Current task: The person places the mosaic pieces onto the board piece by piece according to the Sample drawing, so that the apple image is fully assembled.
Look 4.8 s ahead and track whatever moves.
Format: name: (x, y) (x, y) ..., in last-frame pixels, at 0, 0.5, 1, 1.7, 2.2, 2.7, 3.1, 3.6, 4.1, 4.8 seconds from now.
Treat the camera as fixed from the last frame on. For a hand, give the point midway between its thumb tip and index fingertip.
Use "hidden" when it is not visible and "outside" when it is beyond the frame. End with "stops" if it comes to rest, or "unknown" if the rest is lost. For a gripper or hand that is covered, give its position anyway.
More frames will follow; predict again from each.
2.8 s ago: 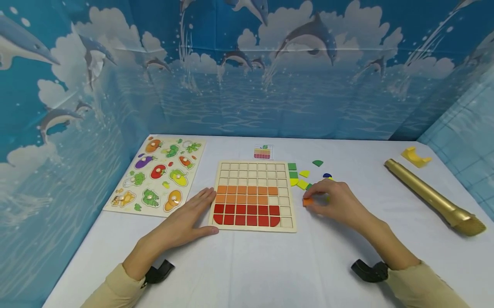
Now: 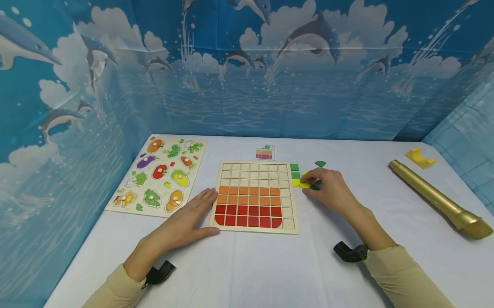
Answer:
yellow square tile: (305, 185) (304, 185) (281, 183) (238, 181) (234, 184) stops
right hand: (310, 186) (310, 186) (286, 184) (244, 181) (240, 183) (251, 178) (278, 172) (306, 169) (313, 175) (309, 172)

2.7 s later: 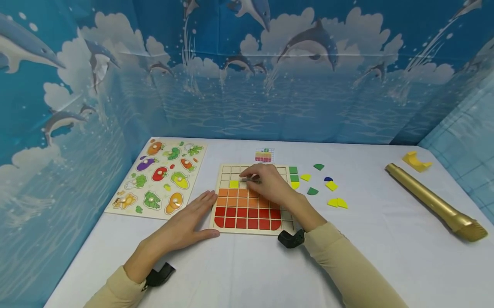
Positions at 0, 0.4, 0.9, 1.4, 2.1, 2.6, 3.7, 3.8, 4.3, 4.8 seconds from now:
yellow quarter-circle tile: (306, 177) (305, 177) (305, 177) (305, 176) (300, 173) (273, 177) (224, 184) stops
right hand: (251, 180) (277, 175) (304, 172) (312, 178) (308, 175) (280, 178) (232, 184) (232, 184) (233, 183) (252, 181)

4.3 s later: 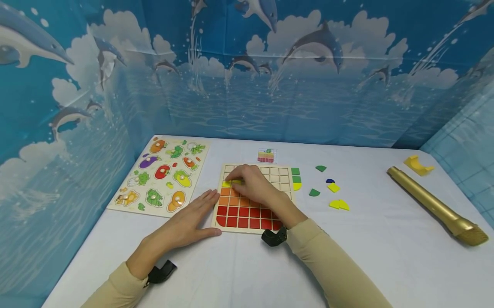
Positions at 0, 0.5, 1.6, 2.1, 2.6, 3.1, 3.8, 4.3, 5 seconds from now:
yellow rounded-corner tile: (297, 187) (297, 187) (297, 184) (302, 182) (305, 181) (306, 181) (268, 178) (248, 182) (244, 184)
right hand: (236, 183) (255, 181) (303, 182) (307, 180) (310, 182) (311, 181) (273, 181) (252, 184) (252, 183)

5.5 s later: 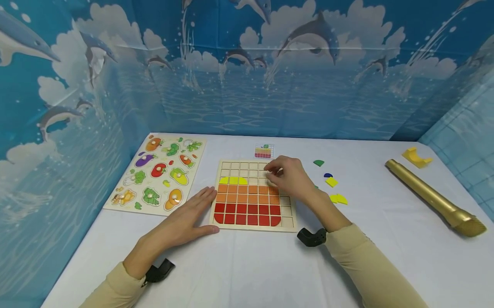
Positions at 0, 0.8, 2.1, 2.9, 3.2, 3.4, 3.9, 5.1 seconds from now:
yellow rounded-corner tile: (334, 198) (334, 198) (329, 195) (325, 196) (312, 188) (301, 183) (269, 178) (253, 181)
right hand: (273, 174) (334, 196) (338, 197) (334, 198) (321, 190) (309, 186) (277, 180) (261, 180)

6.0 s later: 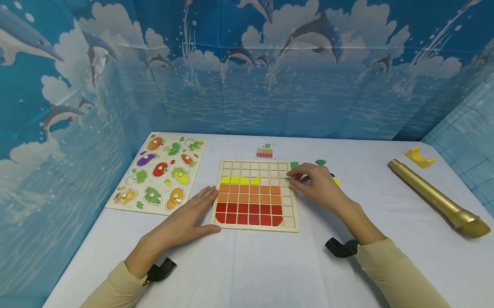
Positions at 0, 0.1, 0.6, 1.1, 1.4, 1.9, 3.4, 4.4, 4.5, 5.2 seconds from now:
yellow square tile: (337, 181) (336, 181) (335, 180) (334, 179) (334, 179) (334, 178) (316, 175) (265, 179) stops
right hand: (297, 179) (302, 180) (331, 176) (340, 179) (340, 180) (339, 179) (321, 175) (271, 180) (270, 180) (285, 178)

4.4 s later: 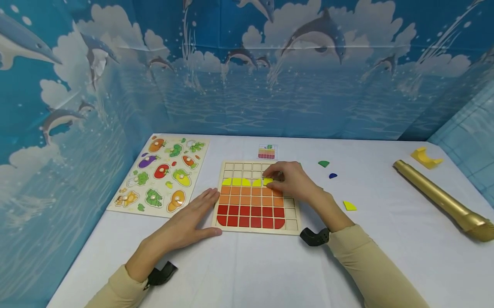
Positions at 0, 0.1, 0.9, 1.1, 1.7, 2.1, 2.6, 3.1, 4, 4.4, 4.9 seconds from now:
yellow quarter-circle tile: (350, 205) (350, 205) (350, 205) (350, 205) (350, 205) (349, 206) (346, 204) (336, 200) (280, 182) (276, 183) (274, 183)
right hand: (273, 182) (272, 182) (287, 180) (303, 184) (343, 205) (352, 208) (349, 207) (340, 201) (285, 184) (281, 183) (281, 181)

